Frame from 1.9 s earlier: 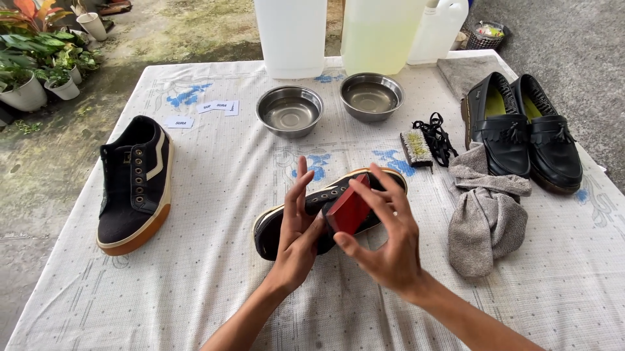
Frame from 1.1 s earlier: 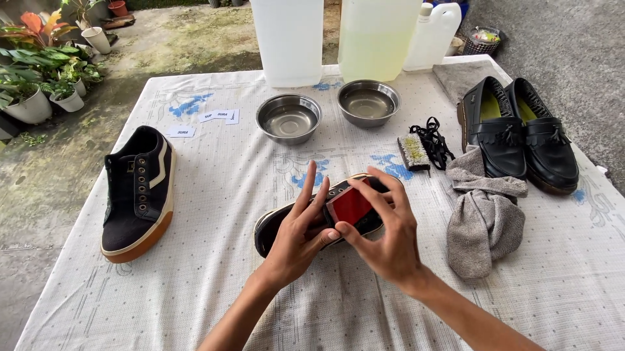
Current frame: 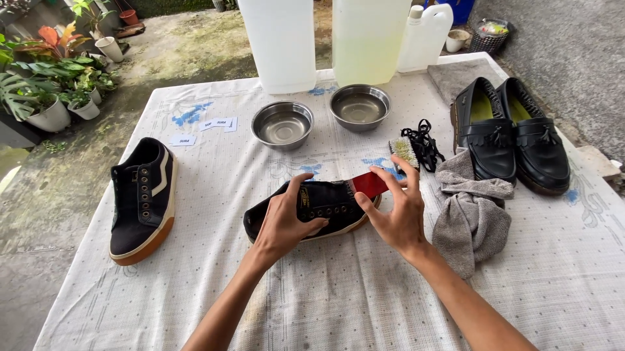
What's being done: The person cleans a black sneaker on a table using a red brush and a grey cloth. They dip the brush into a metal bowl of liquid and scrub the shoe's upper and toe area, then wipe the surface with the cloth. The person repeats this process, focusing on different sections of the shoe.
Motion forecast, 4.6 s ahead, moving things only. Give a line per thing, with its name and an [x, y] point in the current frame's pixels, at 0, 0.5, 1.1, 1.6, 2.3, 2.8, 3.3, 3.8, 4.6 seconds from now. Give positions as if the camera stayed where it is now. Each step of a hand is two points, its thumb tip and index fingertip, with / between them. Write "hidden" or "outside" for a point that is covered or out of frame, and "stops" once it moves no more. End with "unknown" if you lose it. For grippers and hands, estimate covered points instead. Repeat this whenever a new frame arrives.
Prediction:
red shoe brush: [369, 184] [350, 201] [324, 198] [318, 194] [314, 187] [324, 208] [319, 194] [322, 195] [321, 178]
left hand: [326, 224]/[313, 173] [330, 232]/[323, 172] [319, 231]/[315, 174] [317, 236]/[300, 171] [322, 236]/[299, 168] [313, 233]/[297, 175] [308, 230]/[305, 168] [311, 226]/[305, 176] [311, 234]/[313, 174]
right hand: [355, 196]/[370, 170] [333, 218]/[357, 187] [305, 211]/[330, 182] [299, 212]/[321, 181] [321, 222]/[303, 180] [335, 241]/[312, 199] [323, 227]/[313, 184] [326, 229]/[319, 187] [318, 212]/[313, 169]

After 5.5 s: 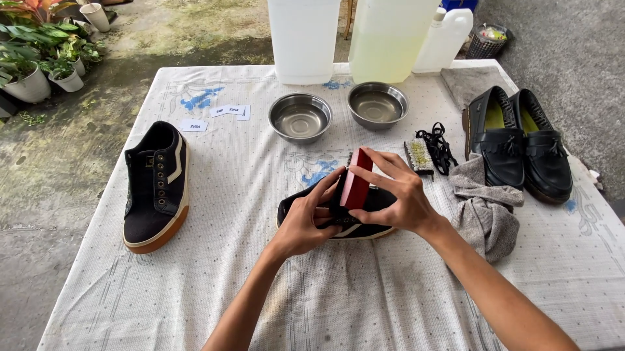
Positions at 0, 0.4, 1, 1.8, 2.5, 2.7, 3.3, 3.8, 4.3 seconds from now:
red shoe brush: [354, 180] [346, 193] [358, 191] [362, 178] [378, 185] [365, 197] [366, 203] [360, 198] [361, 191]
left hand: [338, 232]/[343, 168] [335, 232]/[345, 168] [339, 231]/[346, 168] [335, 233]/[343, 166] [335, 235]/[343, 166] [334, 234]/[341, 168] [333, 233]/[340, 169] [362, 247]/[344, 193] [361, 242]/[340, 196]
right hand: [351, 211]/[352, 171] [339, 227]/[342, 184] [354, 225]/[355, 182] [352, 210]/[358, 169] [363, 202]/[379, 171] [346, 214]/[366, 182] [341, 208]/[368, 192] [338, 203]/[363, 192] [340, 197]/[369, 182]

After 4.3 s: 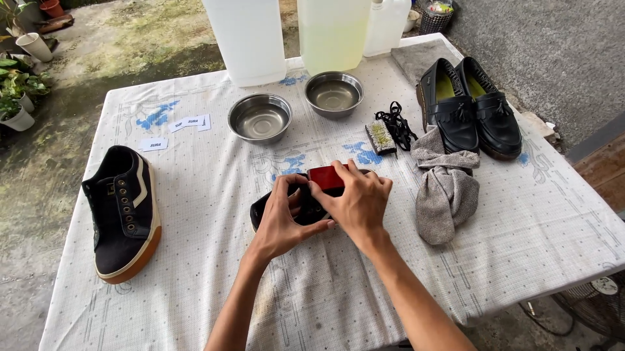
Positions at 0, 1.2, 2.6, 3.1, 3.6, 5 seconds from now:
red shoe brush: [327, 177] [344, 179] [326, 184] [365, 177] [373, 176] [359, 179]
left hand: [333, 225]/[307, 185] [342, 228]/[306, 198] [291, 191]/[306, 152] [325, 183]/[343, 142] [327, 217]/[333, 166] [320, 187]/[327, 163]
right hand: [307, 186]/[334, 167] [326, 187]/[353, 164] [305, 192]/[332, 175] [346, 181]/[370, 166] [349, 185]/[377, 165] [342, 193]/[361, 168]

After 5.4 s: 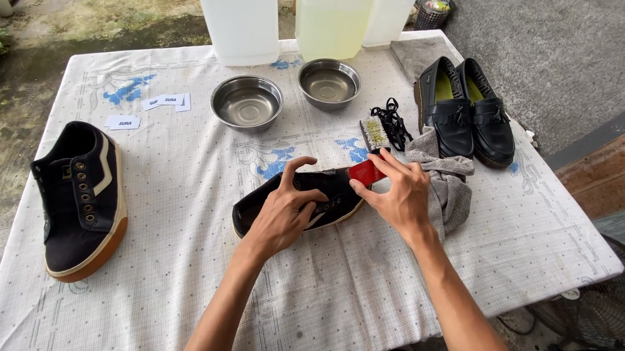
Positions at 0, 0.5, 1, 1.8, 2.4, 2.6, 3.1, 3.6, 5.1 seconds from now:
red shoe brush: [367, 173] [343, 186] [349, 185] [340, 193] [342, 191] [346, 186] [348, 181] [339, 186] [354, 178]
left hand: [310, 206]/[327, 205] [312, 225]/[337, 210] [301, 232]/[334, 228] [299, 232]/[330, 231] [298, 232]/[331, 231] [306, 225]/[330, 221] [312, 232]/[328, 217] stops
right hand: [348, 183]/[369, 160] [324, 196]/[348, 171] [335, 206]/[342, 170] [326, 214]/[341, 182] [329, 203]/[348, 177] [333, 196]/[355, 174] [333, 191]/[357, 170] [321, 199]/[348, 177] [335, 193]/[354, 165]

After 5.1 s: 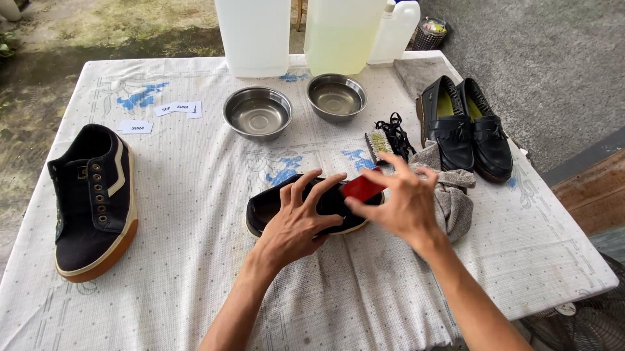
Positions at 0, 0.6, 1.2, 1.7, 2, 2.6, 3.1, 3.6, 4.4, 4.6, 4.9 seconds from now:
black sneaker with white stripe: [314, 206] [317, 206] [319, 209] [324, 208] [324, 209] [326, 210] [327, 206] [323, 207] [318, 202] stops
red shoe brush: [363, 186] [381, 169] [396, 171] [420, 197] [418, 211] [434, 194] stops
grey cloth: [445, 195] [445, 195] [445, 195] [445, 195] [445, 195] [436, 193] [338, 196] [375, 208] [345, 211] stops
left hand: [323, 239]/[337, 225] [334, 250]/[342, 224] [345, 230]/[342, 190] [322, 191]/[326, 175] [319, 190]/[324, 176] [314, 181]/[325, 173] [295, 194]/[307, 142] [298, 197]/[312, 149] [322, 233]/[317, 168] [315, 231]/[319, 163] [321, 230]/[319, 163]
right hand: [344, 200]/[362, 174] [367, 187]/[381, 158] [374, 175]/[381, 159] [394, 222]/[416, 217] [401, 225]/[419, 208] [438, 196]/[445, 176] [326, 216]/[311, 194] [378, 204]/[355, 199] [340, 224]/[335, 195] [334, 220]/[325, 187] [338, 228]/[328, 202]

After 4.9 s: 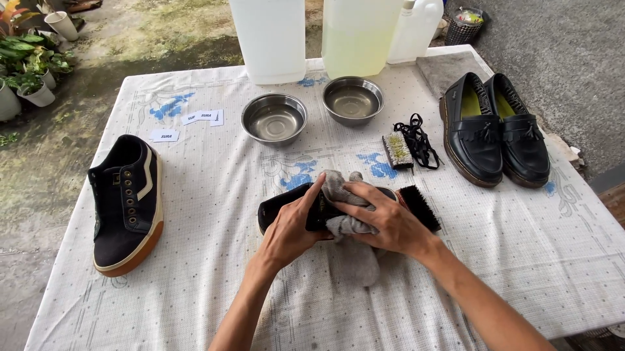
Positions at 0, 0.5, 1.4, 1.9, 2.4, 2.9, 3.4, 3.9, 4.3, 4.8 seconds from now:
grey cloth: [349, 223] [364, 206] [367, 207] [374, 221] [423, 204] [380, 220] [347, 222] [374, 212] [371, 226] [410, 201]
left hand: [328, 238]/[325, 170] [319, 245]/[325, 179] [314, 241]/[320, 175] [310, 241]/[320, 176] [308, 243]/[322, 180] [308, 242]/[321, 178] [302, 240]/[312, 181] [305, 239]/[318, 180] [307, 237]/[319, 180] [315, 247]/[320, 185]
right hand: [346, 236]/[336, 209] [358, 229]/[346, 195] [367, 217]/[347, 188] [375, 232]/[361, 217] [436, 202]/[423, 175] [380, 228]/[369, 214] [345, 236]/[330, 219] [381, 213]/[362, 190] [378, 241]/[355, 211] [428, 197]/[406, 171]

